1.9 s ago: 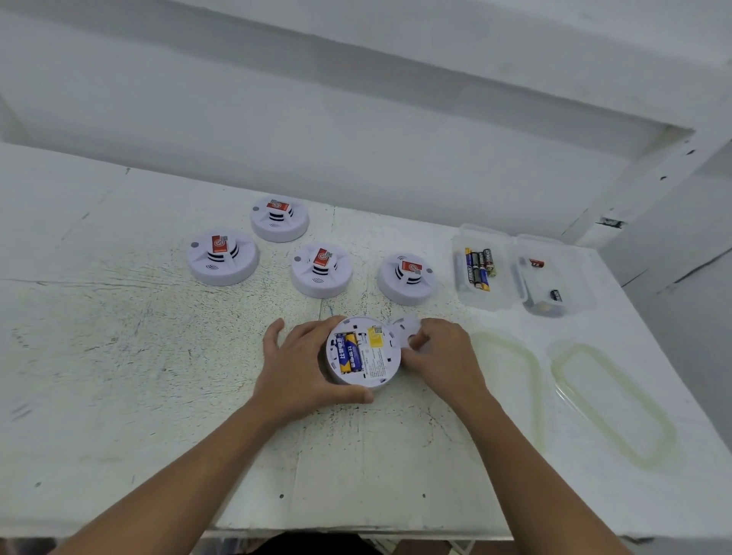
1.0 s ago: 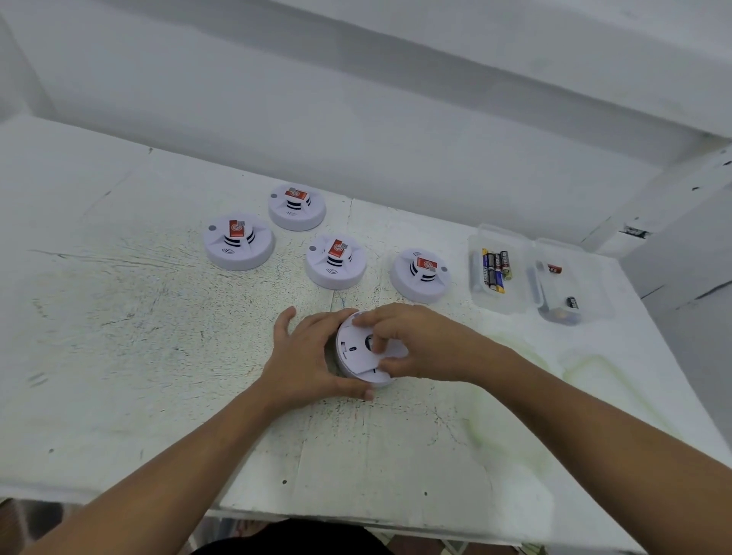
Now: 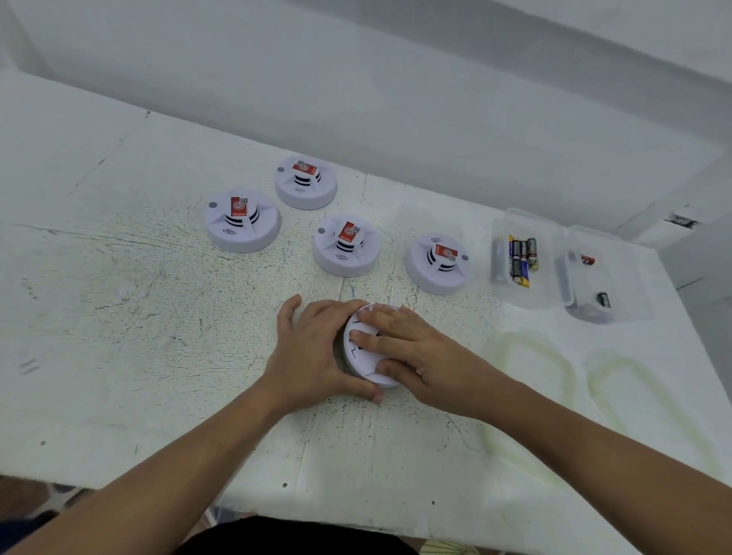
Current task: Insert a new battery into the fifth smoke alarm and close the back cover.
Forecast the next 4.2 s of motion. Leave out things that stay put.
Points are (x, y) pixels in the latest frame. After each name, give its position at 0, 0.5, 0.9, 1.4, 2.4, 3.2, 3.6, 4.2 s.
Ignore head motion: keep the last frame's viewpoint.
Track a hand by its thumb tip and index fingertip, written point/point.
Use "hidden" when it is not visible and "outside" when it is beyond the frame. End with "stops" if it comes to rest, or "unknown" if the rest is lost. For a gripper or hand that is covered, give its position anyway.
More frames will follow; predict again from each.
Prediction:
white round smoke alarm: (375, 347) (368, 351) (369, 354) (372, 351) (372, 352) (371, 348) (383, 329) (400, 292)
left hand: (391, 400)/(371, 301) (389, 397)/(367, 310) (385, 399)/(368, 310) (385, 395)/(370, 317) (386, 389)/(368, 314) (385, 387)/(376, 315) (403, 304)/(361, 342) (378, 301)/(383, 307)
right hand: (376, 351)/(354, 331) (372, 376)/(355, 326) (379, 387)/(379, 326) (377, 381)/(387, 326) (370, 385)/(387, 323) (367, 367)/(381, 319) (420, 341)/(399, 322) (436, 290)/(413, 288)

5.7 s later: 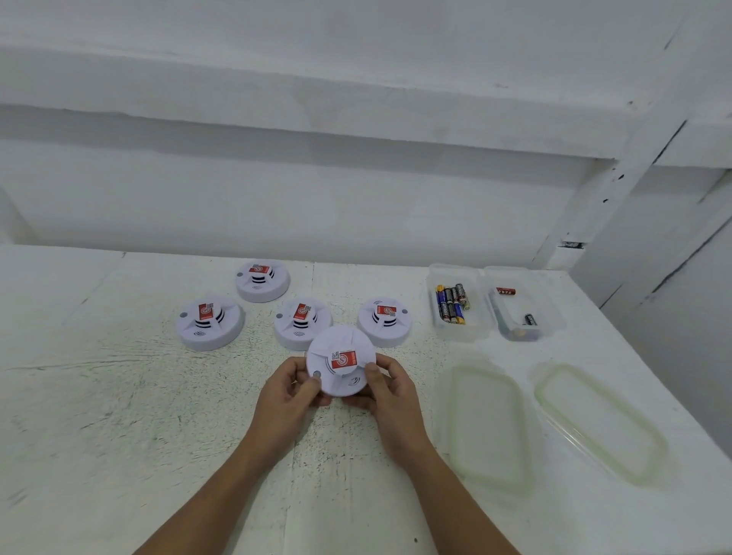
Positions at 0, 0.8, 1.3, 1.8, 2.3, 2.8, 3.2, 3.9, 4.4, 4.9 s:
white round smoke alarm: (341, 360) (340, 361) (340, 362) (339, 362) (340, 363) (340, 363) (341, 363) (343, 366) (342, 270) (344, 272)
left hand: (317, 377)/(325, 368) (316, 376)/(324, 362) (315, 376)/(323, 360) (315, 377)/(322, 361) (315, 377)/(321, 362) (316, 377)/(322, 362) (319, 375)/(322, 362) (320, 373)/(324, 359) (323, 258)/(322, 250) (331, 264)/(332, 253)
right hand: (368, 362)/(360, 357) (367, 364)/(358, 358) (366, 365)/(359, 359) (366, 364)/(359, 358) (366, 365)/(358, 359) (366, 365)/(359, 359) (367, 365)/(358, 360) (365, 370)/(361, 365) (358, 266)/(361, 265) (359, 266)/(368, 276)

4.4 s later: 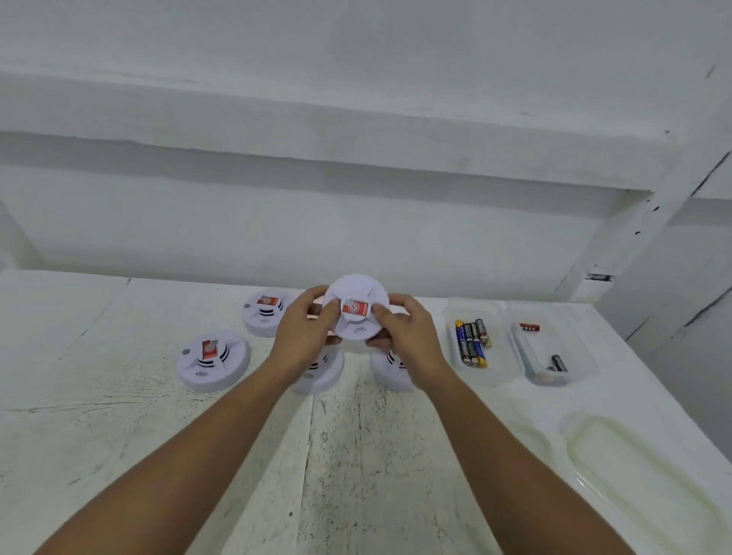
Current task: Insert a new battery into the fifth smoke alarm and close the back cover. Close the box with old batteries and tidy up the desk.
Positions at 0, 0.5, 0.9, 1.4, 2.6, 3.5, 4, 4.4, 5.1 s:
clear green-rimmed lid: (528, 446) hidden hidden hidden (513, 490) (475, 330) (476, 326) (470, 328) (466, 328)
left hand: (337, 297)/(335, 287) (344, 298)/(345, 284) (341, 301)/(345, 291) (342, 305)/(330, 290) (496, 486)/(469, 422) (456, 318)/(441, 324) (463, 314)/(445, 318) (458, 319)/(438, 325) (455, 321)/(441, 322)
right hand: (374, 305)/(377, 303) (373, 300)/(383, 310) (374, 308)/(391, 314) (380, 308)/(375, 314) (541, 498)/(570, 487) (505, 320)/(518, 311) (511, 324)/(519, 316) (503, 327)/(502, 324) (484, 324)/(495, 326)

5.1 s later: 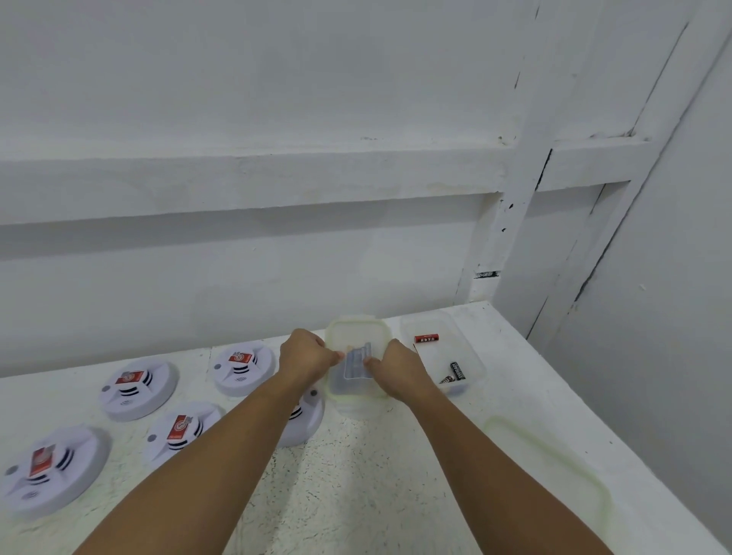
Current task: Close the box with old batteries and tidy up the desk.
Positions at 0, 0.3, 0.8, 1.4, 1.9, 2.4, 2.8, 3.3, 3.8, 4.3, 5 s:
clear green-rimmed lid: (547, 475) (547, 475) (547, 475) (547, 475) (547, 475) (547, 475) (547, 475) (541, 497) (489, 372) (433, 342) (447, 351)
left hand: (342, 354)/(328, 359) (339, 355)/(328, 352) (344, 353)/(324, 339) (363, 406)/(356, 378) (363, 403)/(360, 366) (393, 390)/(371, 366) (513, 470)/(463, 431) (520, 474)/(479, 418) (488, 389)/(463, 373) (430, 346)/(416, 321) (442, 359)/(427, 334)
right hand: (368, 352)/(384, 349) (365, 354)/(379, 350) (367, 356)/(378, 354) (355, 325)/(359, 315) (356, 329)/(358, 328) (384, 320)/(376, 305) (522, 404)/(521, 404) (555, 461)/(565, 439) (526, 358)/(522, 340) (458, 329)/(463, 329) (470, 335)/(478, 328)

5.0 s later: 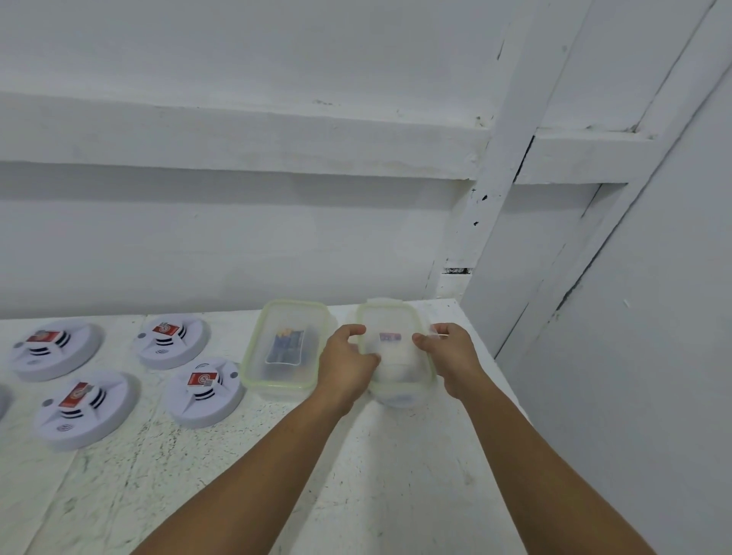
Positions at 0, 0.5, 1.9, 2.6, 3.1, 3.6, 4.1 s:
left hand: (375, 356)/(365, 326) (384, 354)/(365, 325) (376, 354)/(377, 339) (404, 393)/(401, 350) (397, 410)/(394, 367) (407, 396)/(399, 353) (397, 406)/(391, 367)
right hand: (415, 333)/(429, 327) (420, 340)/(430, 330) (416, 344)/(429, 351) (394, 308)/(393, 302) (395, 310)/(396, 314) stops

